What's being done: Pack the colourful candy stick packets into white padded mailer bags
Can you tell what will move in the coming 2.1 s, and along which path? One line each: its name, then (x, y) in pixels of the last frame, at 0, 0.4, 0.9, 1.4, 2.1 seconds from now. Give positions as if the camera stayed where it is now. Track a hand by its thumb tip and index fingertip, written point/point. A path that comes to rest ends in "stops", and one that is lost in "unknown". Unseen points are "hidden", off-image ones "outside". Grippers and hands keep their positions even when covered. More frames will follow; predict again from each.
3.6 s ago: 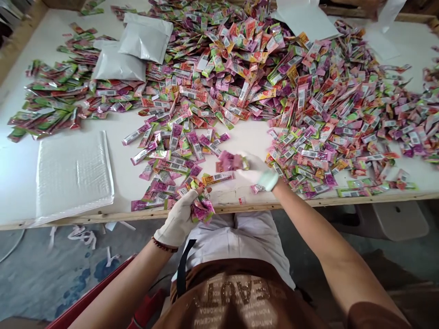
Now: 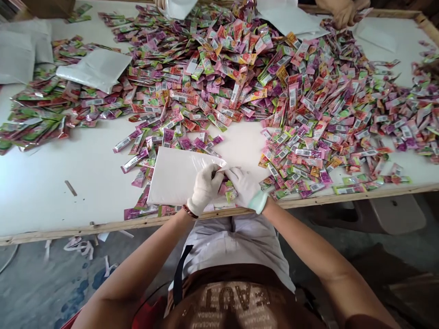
white padded mailer bag: (182, 177) (179, 177) (183, 174) (173, 177) (227, 193)
bunch of colourful candy stick packets: (229, 188) (226, 182) (228, 185) (230, 189) (245, 134)
left hand: (220, 174)/(220, 177) (224, 172)/(224, 173) (217, 178)/(216, 179) (220, 176)/(220, 181) (216, 133)/(207, 146)
right hand: (227, 195)/(225, 169) (222, 185)/(221, 170) (222, 179)/(223, 179) (225, 171)/(223, 166) unknown

